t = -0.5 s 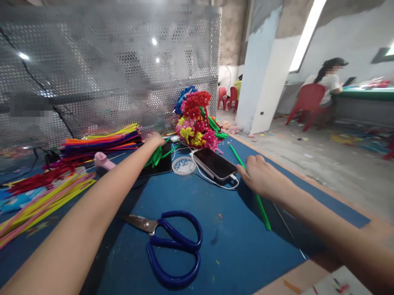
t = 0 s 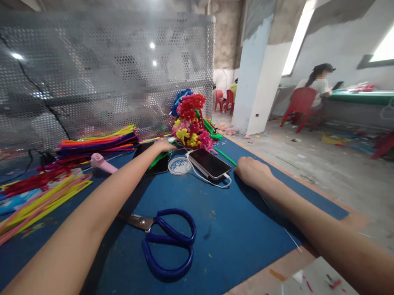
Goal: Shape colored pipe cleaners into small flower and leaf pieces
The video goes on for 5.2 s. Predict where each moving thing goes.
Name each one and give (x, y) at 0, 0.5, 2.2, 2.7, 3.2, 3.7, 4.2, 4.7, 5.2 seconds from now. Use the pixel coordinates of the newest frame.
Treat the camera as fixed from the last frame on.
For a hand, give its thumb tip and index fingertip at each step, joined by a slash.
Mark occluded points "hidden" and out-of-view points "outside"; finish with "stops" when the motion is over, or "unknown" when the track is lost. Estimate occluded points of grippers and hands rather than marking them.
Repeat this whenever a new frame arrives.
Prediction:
long green pipe cleaner: (237, 166) (239, 155) (97, 217) (88, 204) (75, 220) (75, 208) (63, 213) (67, 202) (96, 218)
left hand: (176, 146)/(167, 142) (168, 146)/(167, 139) (83, 212)/(99, 211) (72, 212)/(92, 199) (77, 214)/(87, 212) (63, 207)/(78, 202) (68, 213)/(80, 211) (60, 207)/(76, 204) (64, 206)/(79, 202)
right hand: (239, 168)/(241, 168) (243, 153)/(242, 154) (233, 165)/(234, 162) unknown

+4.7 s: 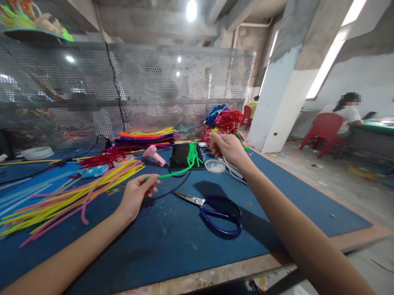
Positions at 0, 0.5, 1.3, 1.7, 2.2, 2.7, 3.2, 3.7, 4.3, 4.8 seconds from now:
long green pipe cleaner: (187, 170) (197, 183) (194, 169) (190, 166) (183, 165) (196, 150) (201, 151) (213, 170) (209, 163) (209, 163)
thin metal wire: hidden (200, 178) (202, 172) (203, 170) (199, 173) hidden hidden hidden hidden hidden
left hand: (158, 176)/(159, 178) (156, 176)/(157, 177) (155, 174)/(156, 176) (153, 174)/(154, 177) (155, 175)/(156, 178) (154, 175)/(154, 176) (158, 176)/(158, 178) (162, 182)/(161, 187) (163, 181)/(164, 183) (162, 180)/(164, 181)
right hand: (212, 131)/(213, 147) (196, 142)/(202, 162) (202, 141)/(196, 154) (203, 149)/(197, 155) (201, 144)/(199, 159) (198, 147)/(191, 157) (188, 156)/(187, 161) (175, 177)/(175, 173) (178, 170)/(181, 170) (176, 172)/(179, 173)

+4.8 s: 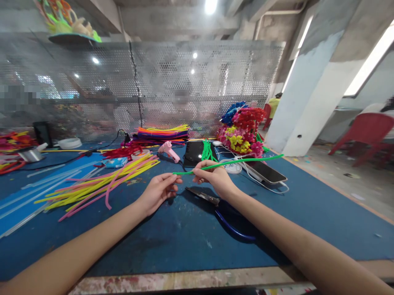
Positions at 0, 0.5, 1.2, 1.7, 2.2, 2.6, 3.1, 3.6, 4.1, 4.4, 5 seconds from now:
long green pipe cleaner: (228, 162) (230, 170) (240, 183) (230, 176) (232, 177) (244, 184) (237, 178) (260, 205) (252, 187) (231, 175) (231, 185)
thin metal wire: hidden hidden hidden hidden hidden hidden hidden (271, 179) (216, 209) stops
left hand: (179, 176)/(180, 177) (182, 178)/(184, 183) (182, 180)/(184, 183) (179, 181)/(184, 182) (181, 181)/(183, 186) (187, 189)/(181, 188) (183, 196)/(181, 196) (182, 189)/(183, 194) (183, 185)/(182, 184) (180, 181)/(180, 184) (180, 190)/(177, 189)
right hand: (194, 169)/(196, 170) (188, 178)/(191, 175) (186, 179)/(187, 182) (186, 177)/(189, 181) (187, 178)/(188, 180) (184, 183)/(184, 185) (184, 191)/(186, 193) (187, 191)/(183, 196) (186, 181)/(186, 184) (182, 183)/(186, 192) (186, 192)/(185, 190)

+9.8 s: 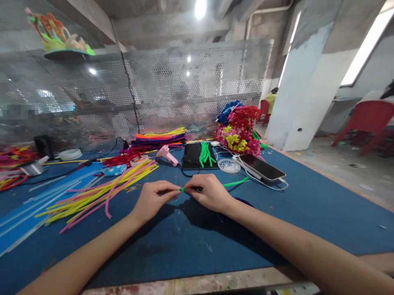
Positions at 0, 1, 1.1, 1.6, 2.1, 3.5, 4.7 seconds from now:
long green pipe cleaner: (224, 185) (224, 180) (224, 186) (227, 181) (227, 179) (233, 196) (233, 195)
left hand: (177, 192)/(180, 192) (179, 193)/(180, 193) (178, 195)/(180, 191) (178, 186)/(179, 193) (179, 198)/(176, 201) (175, 200)/(180, 198) (180, 188)/(182, 189)
right hand: (187, 190)/(184, 193) (188, 192)/(188, 196) (187, 191)/(185, 194) (187, 193)/(188, 193) (186, 202)/(190, 203) (186, 197)/(187, 202) (184, 191)/(185, 194)

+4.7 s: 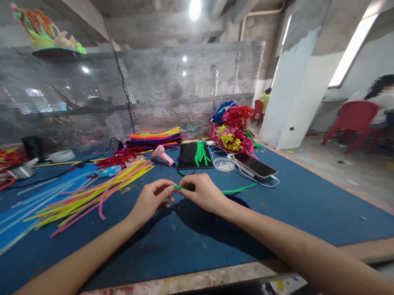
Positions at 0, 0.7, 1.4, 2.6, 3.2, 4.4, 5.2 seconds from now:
long green pipe cleaner: (227, 193) (226, 192) (226, 194) (208, 141) (202, 153) (182, 167) (202, 189)
thin metal wire: hidden (210, 213) (213, 214) hidden hidden (218, 184) (223, 190)
left hand: (174, 186)/(177, 187) (168, 181)/(166, 183) (174, 189)/(172, 191) (169, 179)/(170, 181) (178, 190)/(178, 196) (177, 197)/(178, 200) (173, 190)/(174, 192)
right hand: (179, 189)/(180, 192) (183, 183)/(181, 183) (177, 191)/(180, 193) (177, 186)/(179, 179) (177, 180)/(182, 190) (177, 188)/(182, 192) (177, 182)/(181, 191)

